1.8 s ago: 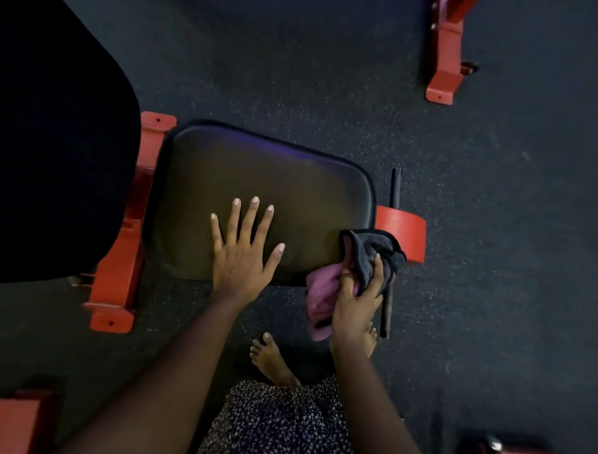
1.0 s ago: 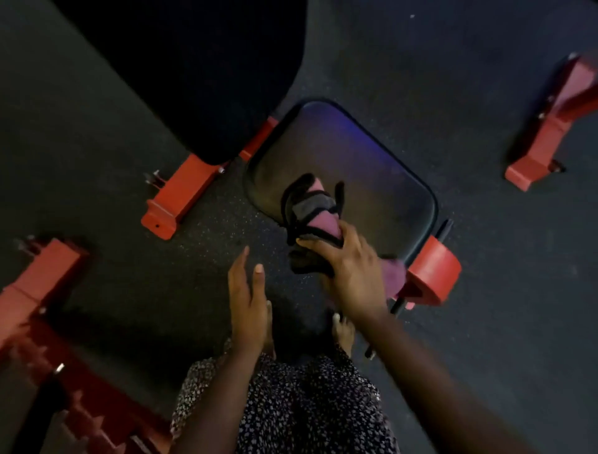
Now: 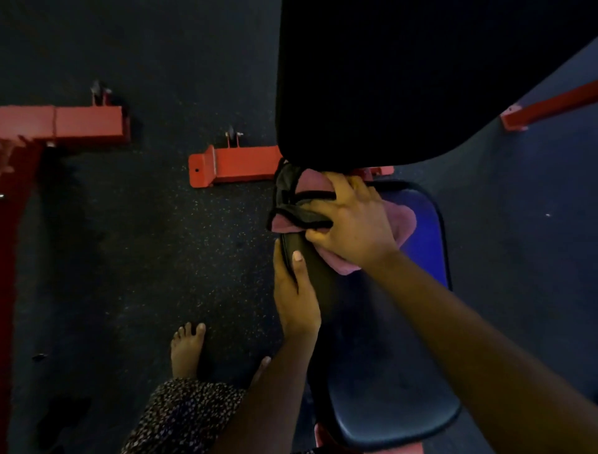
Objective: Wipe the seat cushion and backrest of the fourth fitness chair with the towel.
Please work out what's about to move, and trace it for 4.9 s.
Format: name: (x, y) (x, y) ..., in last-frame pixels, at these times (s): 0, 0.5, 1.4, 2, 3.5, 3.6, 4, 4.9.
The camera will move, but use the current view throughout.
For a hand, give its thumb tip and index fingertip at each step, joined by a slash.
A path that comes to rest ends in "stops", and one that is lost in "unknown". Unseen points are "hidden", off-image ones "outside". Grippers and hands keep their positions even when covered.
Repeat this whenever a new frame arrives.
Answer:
pink and gray towel: (329, 212) (409, 216) hidden hidden hidden hidden hidden outside
left hand: (308, 254)/(292, 237) (295, 254)/(276, 241) unknown
right hand: (310, 232)/(310, 207) (394, 233)/(393, 206) unknown

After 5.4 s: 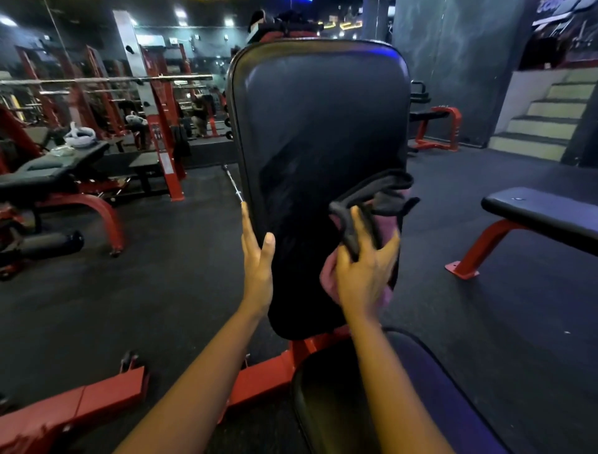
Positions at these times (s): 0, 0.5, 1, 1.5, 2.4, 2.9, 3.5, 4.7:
pink and gray towel: (367, 234) (308, 303) (387, 310) (365, 180) (371, 36) (413, 144) (405, 250) (307, 350)
left hand: (275, 230)/(247, 200) (270, 231)/(249, 201) (280, 257)/(249, 226) (253, 169)/(224, 146) (251, 111)/(223, 91) (273, 159)/(228, 123) (280, 186)/(234, 148) (278, 244)/(247, 213)
right hand: (344, 246)/(359, 208) (294, 321)/(298, 294) (389, 295)/(408, 285) (345, 193)/(354, 146) (338, 23)/(340, 14) (411, 123)/(416, 119) (402, 231)/(409, 228) (296, 339)/(325, 321)

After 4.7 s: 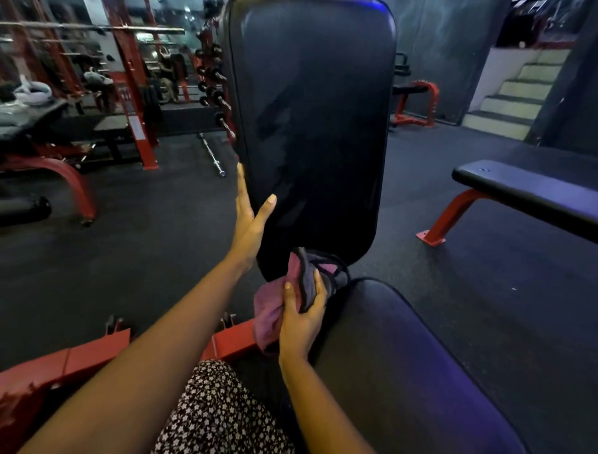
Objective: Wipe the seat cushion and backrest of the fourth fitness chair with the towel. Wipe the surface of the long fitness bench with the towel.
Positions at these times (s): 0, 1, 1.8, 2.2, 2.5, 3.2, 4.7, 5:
pink and gray towel: (297, 288) (262, 157) (293, 288) (365, 303) (407, 339) (405, 339) hidden hidden
left hand: (272, 192)/(240, 163) (183, 155)/(195, 144) (271, 217)/(251, 192) (284, 269)/(277, 245) (352, 334)/(349, 311) (356, 351)/(349, 328) unknown
right hand: (287, 280)/(313, 264) (248, 195)/(241, 183) (293, 319)/(286, 316) (353, 325)/(335, 305) (377, 346)/(368, 314) (378, 357)/(372, 323) unknown

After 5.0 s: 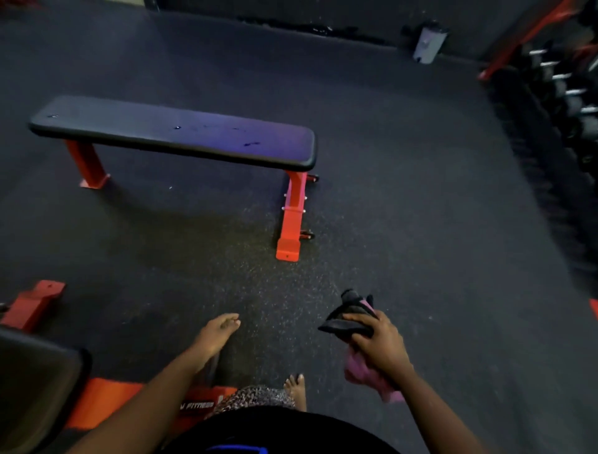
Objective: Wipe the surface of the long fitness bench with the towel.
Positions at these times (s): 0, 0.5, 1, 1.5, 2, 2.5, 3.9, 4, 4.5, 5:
pink and gray towel: (361, 339) (268, 188) (222, 169) (51, 111) (13, 90) (36, 87) (91, 97) (98, 98) (131, 106) (120, 113)
left hand: (238, 315)/(238, 312) (185, 233)/(182, 233) (118, 217)/(120, 219) (1, 169)/(5, 171) outside (16, 95)/(24, 103) (42, 105)/(41, 105) (43, 103)/(43, 101) (83, 107)/(93, 102) (94, 111)/(104, 111)
right hand: (349, 328)/(341, 308) (262, 190)/(247, 187) (209, 169)/(199, 170) (43, 110)/(31, 106) (4, 86)/(0, 83) (32, 87)/(37, 79) (86, 99)/(89, 92) (91, 100)/(97, 93) (125, 107)/(130, 100) (108, 118)/(115, 109)

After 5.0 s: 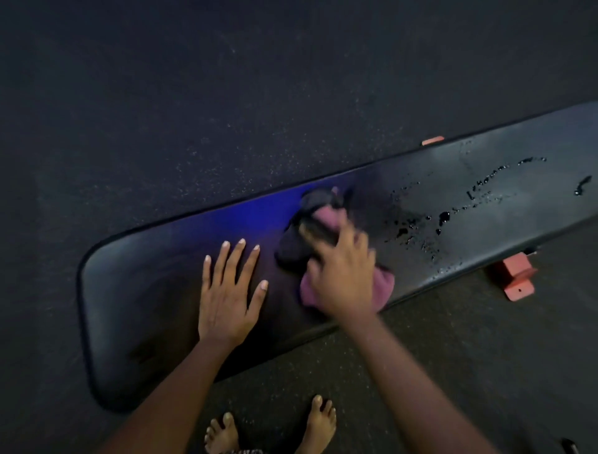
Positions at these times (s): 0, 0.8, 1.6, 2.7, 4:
pink and gray towel: (331, 251) (448, 232) (420, 171) (571, 186) (567, 165)
left hand: (261, 276)/(250, 248) (378, 249)/(354, 213) (375, 245)/(352, 218) (493, 202)/(470, 173) (549, 172)/(520, 148)
right hand: (307, 276)/(302, 242) (435, 240)/(426, 217) (407, 181)/(396, 158) (553, 196)/(547, 172) (555, 182)/(539, 165)

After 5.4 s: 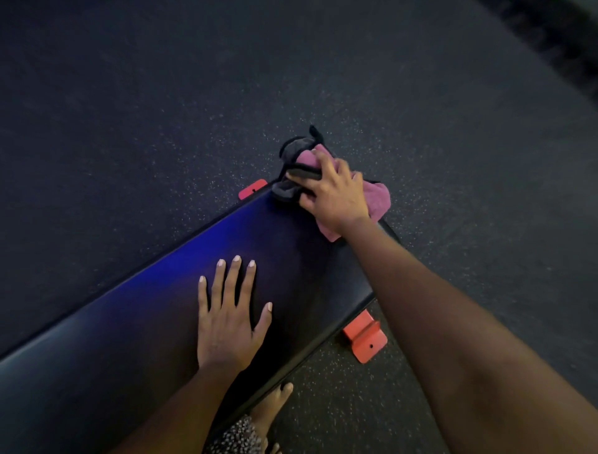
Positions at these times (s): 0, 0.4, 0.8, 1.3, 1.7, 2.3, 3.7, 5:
pink and gray towel: (323, 183) (365, 192) (401, 247) (353, 333) (277, 400) outside outside outside
left hand: (266, 300)/(246, 263) (266, 299)/(245, 263) (267, 303)/(246, 263) (267, 301)/(247, 262) (185, 382)/(192, 329) outside/(55, 435) outside outside
right hand: (304, 192)/(295, 171) (343, 191)/(355, 174) (390, 231)/(403, 221) (350, 313)/(382, 306) (270, 384)/(305, 368) outside outside outside

